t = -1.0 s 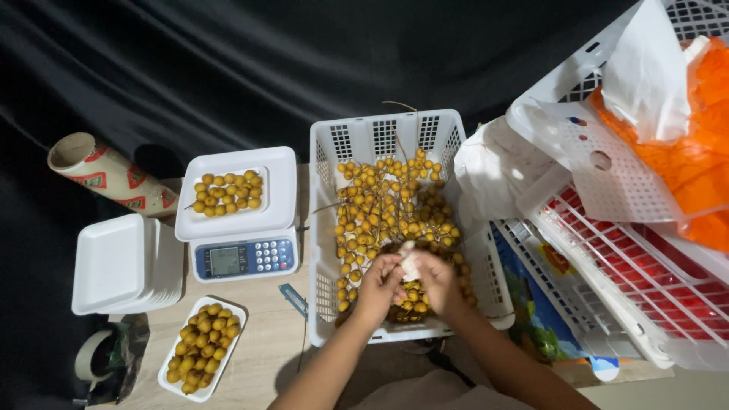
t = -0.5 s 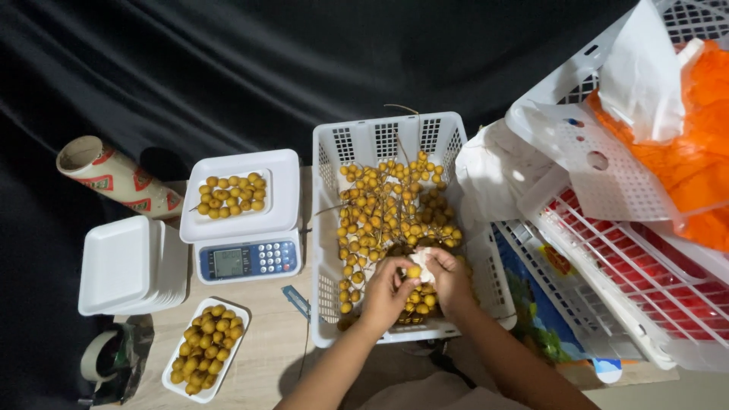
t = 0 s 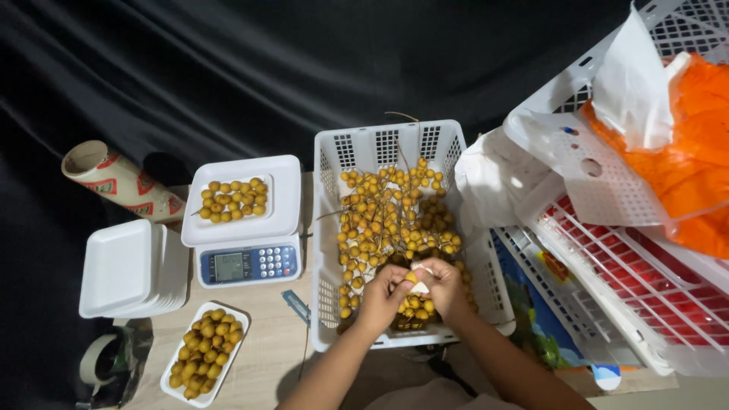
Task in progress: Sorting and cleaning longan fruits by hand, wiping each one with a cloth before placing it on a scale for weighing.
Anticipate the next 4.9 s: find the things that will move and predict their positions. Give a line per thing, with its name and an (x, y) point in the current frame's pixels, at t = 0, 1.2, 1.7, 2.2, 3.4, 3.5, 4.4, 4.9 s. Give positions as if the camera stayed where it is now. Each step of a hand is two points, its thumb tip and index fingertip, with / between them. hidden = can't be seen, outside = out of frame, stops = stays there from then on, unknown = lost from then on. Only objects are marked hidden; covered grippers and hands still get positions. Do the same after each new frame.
small white wiping cloth: (420, 281) (427, 290) (429, 282) (453, 262) (461, 268) (460, 269) (411, 280) (415, 281)
yellow-brown longan fruit: (411, 277) (266, 216) hidden hidden hidden hidden hidden hidden
left hand: (411, 282)/(409, 275) (284, 213)/(277, 211) (235, 192)/(228, 187) (368, 254)/(367, 256) (381, 255)/(359, 243) (399, 303)/(386, 291) (409, 287)/(415, 272) (417, 292)/(416, 282)
right hand: (417, 270)/(415, 268) (424, 260)/(431, 281) (429, 257)/(433, 274) (448, 270)/(455, 257) (467, 260)/(467, 263) (464, 261)/(463, 262) (422, 279)/(414, 274) (426, 279)/(417, 273)

